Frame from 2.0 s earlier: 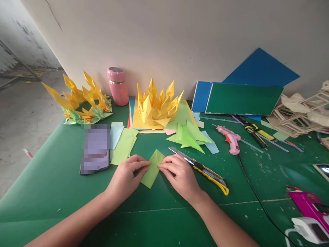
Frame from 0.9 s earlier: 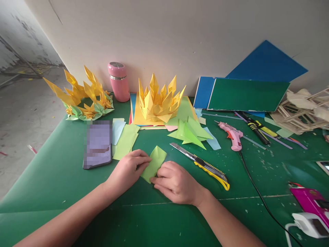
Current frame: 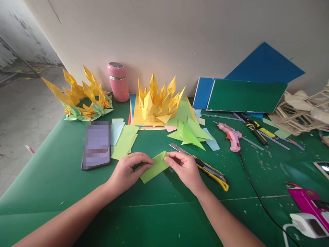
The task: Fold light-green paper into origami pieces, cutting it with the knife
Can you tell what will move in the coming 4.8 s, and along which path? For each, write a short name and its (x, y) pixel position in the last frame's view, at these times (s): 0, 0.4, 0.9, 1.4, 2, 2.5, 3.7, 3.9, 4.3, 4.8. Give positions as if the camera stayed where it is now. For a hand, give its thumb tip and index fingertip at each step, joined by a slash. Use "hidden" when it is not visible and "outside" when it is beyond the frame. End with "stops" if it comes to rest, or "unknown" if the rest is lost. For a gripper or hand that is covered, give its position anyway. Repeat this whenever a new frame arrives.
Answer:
light-green folded paper sheet: (155, 167) (156, 171) (156, 172) (158, 166) (156, 164) (154, 162) (151, 164) (135, 153) (148, 163) (149, 165)
left hand: (150, 163)/(153, 166) (151, 165)/(157, 167) (151, 167)/(160, 166) (153, 163)/(159, 160) (151, 161)/(156, 156) (148, 159)/(154, 149) (151, 164)/(157, 144) (144, 152)/(142, 136) (152, 168)/(145, 151) (152, 169)/(146, 151)
right hand: (165, 157)/(162, 159) (163, 158)/(165, 165) (162, 158)/(164, 165) (156, 170)/(153, 163) (169, 156)/(170, 162) (166, 157)/(165, 166) (159, 164)/(161, 178) (150, 185)/(148, 199) (162, 163)/(161, 145) (161, 165)/(156, 148)

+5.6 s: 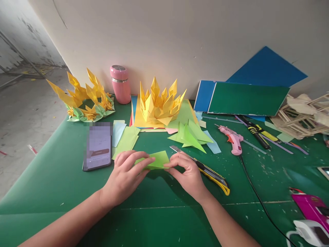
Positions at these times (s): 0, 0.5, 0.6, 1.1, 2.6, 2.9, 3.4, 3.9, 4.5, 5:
light-green folded paper sheet: (154, 161) (153, 173) (152, 170) stops
left hand: (145, 166)/(153, 162) (142, 180)/(147, 181) (140, 178)/(147, 180) (144, 177)/(145, 179) (140, 173)/(147, 175) (135, 189)/(151, 180) (135, 196)/(152, 180) (138, 199)/(155, 179) (138, 201)/(155, 187) (136, 199)/(155, 186)
right hand: (165, 165)/(165, 169) (173, 176)/(157, 176) (171, 176)/(157, 177) (162, 177)/(157, 179) (162, 175)/(156, 174) (162, 175)/(156, 174) (162, 174)/(155, 174) (162, 175)/(156, 174) (162, 185)/(158, 182) (169, 178)/(168, 184)

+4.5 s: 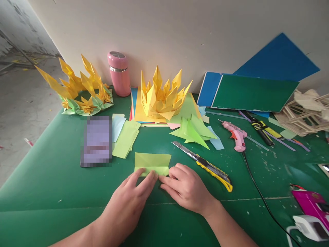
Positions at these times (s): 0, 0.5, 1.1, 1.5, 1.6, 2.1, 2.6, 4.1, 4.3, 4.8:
light-green folded paper sheet: (152, 165) (152, 164) (152, 165) (153, 165) (153, 164) (159, 171) (156, 167) (156, 164) stops
left hand: (138, 197)/(156, 183) (137, 195)/(156, 182) (134, 189)/(142, 183) (138, 179)/(149, 177) (140, 180)/(155, 176) (160, 200)/(157, 180) (139, 172)/(154, 170) (147, 162)/(148, 168) (147, 163)/(150, 168) (148, 163)/(151, 167)
right hand: (163, 182)/(159, 179) (171, 175)/(170, 181) (164, 177)/(159, 180) (162, 176)/(159, 180) (162, 177)/(160, 183) (178, 161)/(162, 152) (167, 170)/(161, 174) (165, 162)/(163, 168) stops

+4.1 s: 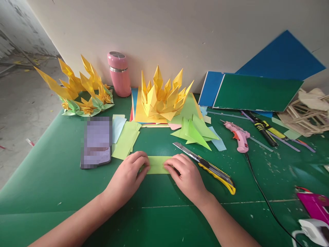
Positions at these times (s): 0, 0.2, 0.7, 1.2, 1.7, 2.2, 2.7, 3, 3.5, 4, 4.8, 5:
left hand: (147, 164)/(149, 169) (148, 164)/(151, 169) (149, 165)/(152, 168) (148, 169)/(152, 173) (137, 184)/(154, 172) (145, 178)/(155, 170) (148, 181)/(156, 173) (149, 178)/(154, 173) (140, 167)/(152, 166) (140, 166)/(153, 167) (145, 163)/(144, 151) (150, 159)/(139, 147)
right hand: (166, 164)/(164, 169) (166, 164)/(164, 169) (166, 164)/(164, 170) (167, 164)/(164, 169) (160, 176)/(154, 169) (163, 172)/(156, 169) (170, 175)/(162, 174) (179, 175)/(171, 177) (150, 185)/(146, 175) (159, 177)/(161, 182) (162, 169)/(156, 159) (161, 171)/(161, 159)

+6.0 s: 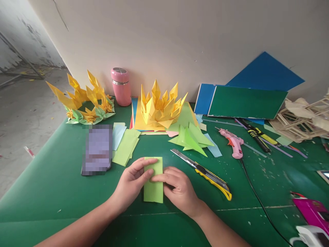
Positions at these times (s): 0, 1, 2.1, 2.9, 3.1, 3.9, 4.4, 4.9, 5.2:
light-green folded paper sheet: (153, 180) (157, 172) (158, 171) (157, 177) (157, 176) (159, 176) (160, 174) (155, 164) (154, 164)
left hand: (155, 170)/(158, 162) (159, 178)/(164, 162) (156, 179)/(167, 169) (155, 172)/(152, 165) (155, 172)/(153, 170) (155, 173)/(159, 170) (155, 172)/(157, 166) (155, 170)/(154, 156) (153, 171)/(153, 155)
right hand: (161, 178)/(148, 183) (161, 174)/(164, 176) (161, 176)/(169, 174) (165, 171)/(165, 176) (164, 172)/(165, 177) (168, 171)/(170, 179) (165, 170)/(171, 182) (158, 177)/(164, 192) (158, 178)/(166, 192)

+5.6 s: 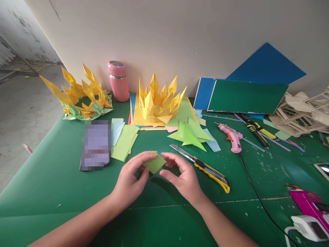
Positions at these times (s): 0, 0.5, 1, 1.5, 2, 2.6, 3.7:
left hand: (149, 166)/(156, 156) (149, 165)/(148, 161) (146, 163)/(150, 164) (152, 170)/(154, 172) (152, 167)/(153, 172) (151, 162)/(153, 165) (154, 167)/(153, 168)
right hand: (158, 171)/(160, 164) (167, 163)/(164, 161) (170, 163)/(167, 169) (165, 173)/(161, 174) (164, 168)/(160, 171) (165, 162)/(162, 168) (163, 167)/(157, 167)

